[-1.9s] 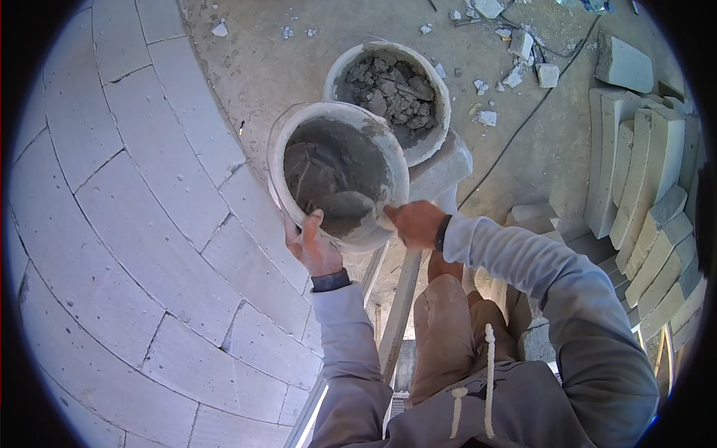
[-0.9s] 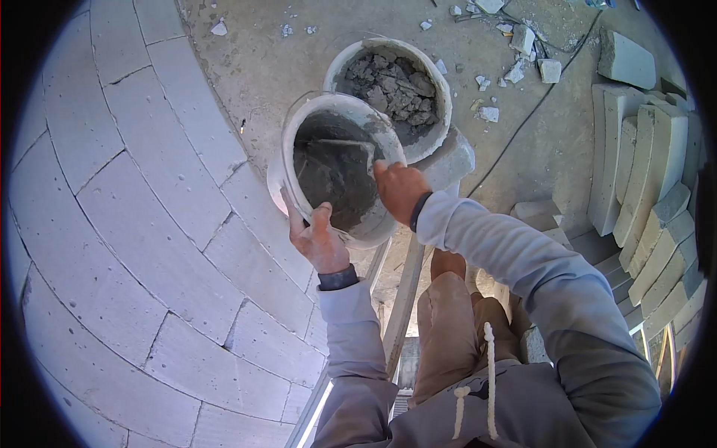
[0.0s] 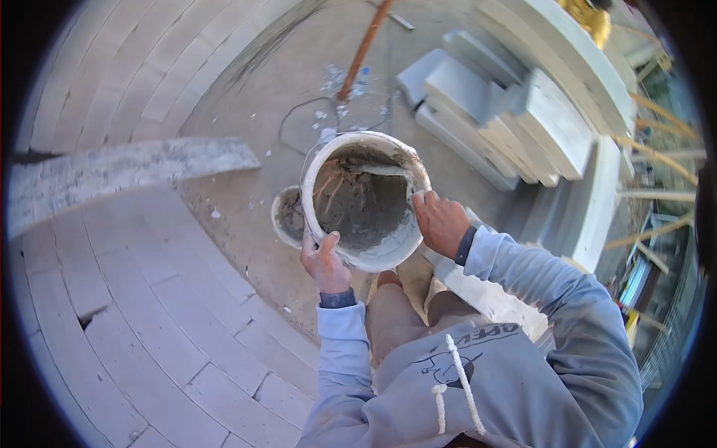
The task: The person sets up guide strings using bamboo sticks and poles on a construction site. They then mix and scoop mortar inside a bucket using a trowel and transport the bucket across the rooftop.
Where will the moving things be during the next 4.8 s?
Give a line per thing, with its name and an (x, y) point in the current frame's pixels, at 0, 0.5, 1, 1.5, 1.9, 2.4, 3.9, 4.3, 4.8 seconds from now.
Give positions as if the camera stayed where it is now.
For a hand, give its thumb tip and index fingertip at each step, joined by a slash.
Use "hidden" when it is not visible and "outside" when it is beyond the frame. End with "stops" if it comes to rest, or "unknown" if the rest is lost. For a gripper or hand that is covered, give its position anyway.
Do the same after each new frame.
white bucket with a little mortar: (365, 202) (573, 303) (582, 298) (579, 304) (566, 291) (563, 275) (575, 291) stops
trowel with wooden handle: (401, 174) (576, 292) (594, 280) (553, 301) (538, 320) (548, 296) (566, 288) (563, 294) (567, 289)
left hand: (335, 237)/(322, 215) (566, 305)/(569, 285) (592, 279)/(597, 258) (585, 291)/(592, 265) (565, 278)/(563, 251) (565, 256)/(558, 233) (579, 273)/(577, 253) (585, 282)/(583, 258) (579, 279)/(578, 254)
right hand: (426, 219)/(427, 207) (565, 320)/(568, 314) (579, 307)/(586, 299) (547, 328)/(544, 323) (533, 338)/(527, 340) (545, 310)/(541, 313) (549, 325)/(555, 310) (550, 328)/(555, 313) (545, 327)/(550, 316)

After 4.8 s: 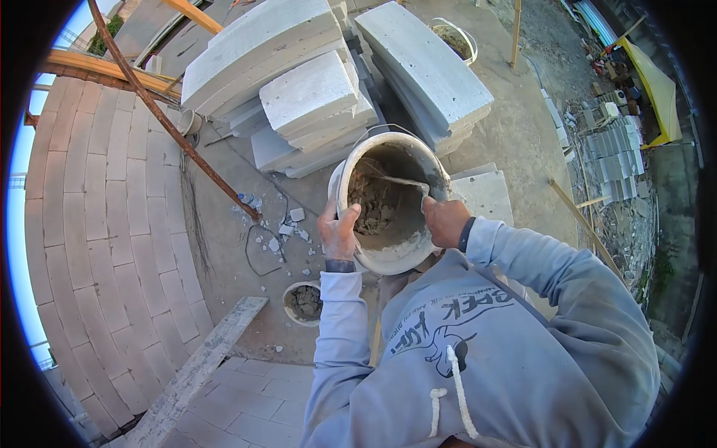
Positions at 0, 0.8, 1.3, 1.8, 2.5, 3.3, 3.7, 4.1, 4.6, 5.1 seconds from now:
white bucket with a little mortar: (390, 203) (392, 198) (395, 201) (391, 204) (403, 201) (392, 219) (365, 216) (286, 270) (282, 374) (293, 333)
trowel with wooden handle: (418, 186) (419, 185) (419, 208) (412, 201) (419, 177) (414, 235) (389, 242) (340, 241) (278, 301) hidden
left hand: (355, 206)/(348, 184) (359, 204)/(348, 183) (365, 208)/(350, 186) (354, 208)/(352, 195) (400, 204)/(379, 177) (361, 238)/(348, 203) (319, 247)/(319, 232) (262, 315)/(262, 307) (275, 397)/(277, 397) (276, 364)/(278, 361)
right hand: (436, 236)/(433, 220) (439, 225)/(438, 214) (431, 249)/(435, 239) (428, 246)/(427, 235) (437, 201)/(441, 192) (439, 247)/(438, 242) (412, 261)/(412, 254) (372, 264)/(369, 247) (297, 316)/(288, 303) (299, 285)/(302, 273)

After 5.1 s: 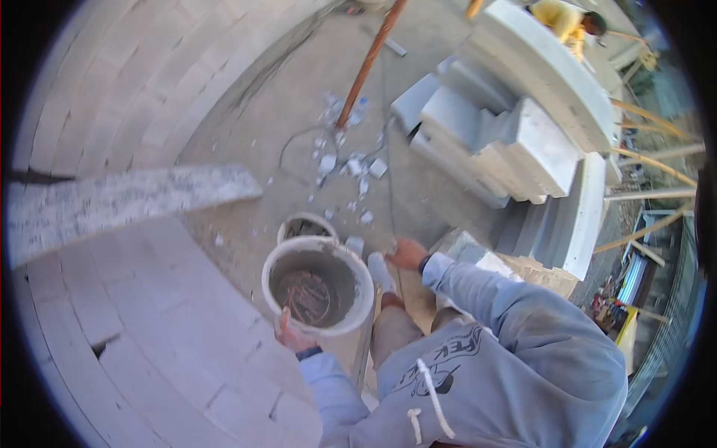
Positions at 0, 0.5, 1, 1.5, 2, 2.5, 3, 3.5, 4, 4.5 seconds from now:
white bucket with a little mortar: (317, 286) (512, 252) (561, 354) (535, 380) (562, 371) (567, 378) (680, 289) (662, 290) hidden hidden
left hand: (287, 315)/(289, 310) (527, 285)/(524, 268) (598, 313)/(593, 298) (585, 315)/(579, 305) (598, 350)/(597, 342) (558, 322)/(554, 323) (627, 272)/(622, 265) (557, 324)/(552, 323) (582, 339)/(578, 333) (509, 380)/(504, 375)
right hand: (385, 257)/(392, 245) (550, 309)/(535, 302) (562, 387)/(559, 381) (541, 400)/(537, 396) (567, 393)/(564, 390) (578, 390)/(574, 389) (682, 308)/(678, 300) (587, 352)/(580, 355) (594, 360)/(589, 364) (561, 353)/(561, 353)

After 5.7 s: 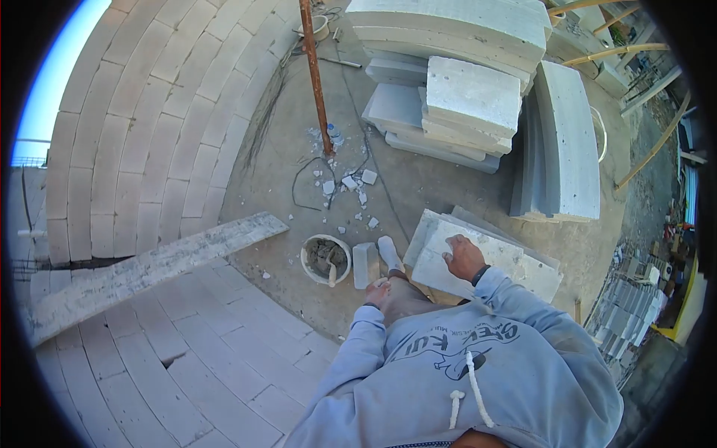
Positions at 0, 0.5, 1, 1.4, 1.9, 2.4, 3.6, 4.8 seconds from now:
white bucket full of lumpy mortar: (326, 259) (326, 259) (326, 259) (326, 259) (325, 255) (318, 248) (261, 96) (287, 46)
trowel with wooden handle: (332, 267) (332, 267) (332, 267) (332, 267) (334, 265) (328, 250) (270, 98) (286, 51)
left hand: (387, 284)/(388, 280) (290, 227)/(292, 224) (291, 267)/(293, 268) (292, 256)/(297, 257) (302, 252)/(297, 254) (311, 250)/(313, 258) (261, 98)/(260, 105) (266, 35)/(265, 38)
right hand: (447, 257)/(451, 244) (431, 228)/(445, 226) (439, 227)/(453, 228) (383, 129)/(389, 130) (346, 162)/(354, 162) (301, 158)/(310, 157) (277, 76)/(283, 80) (274, 43)/(280, 47)

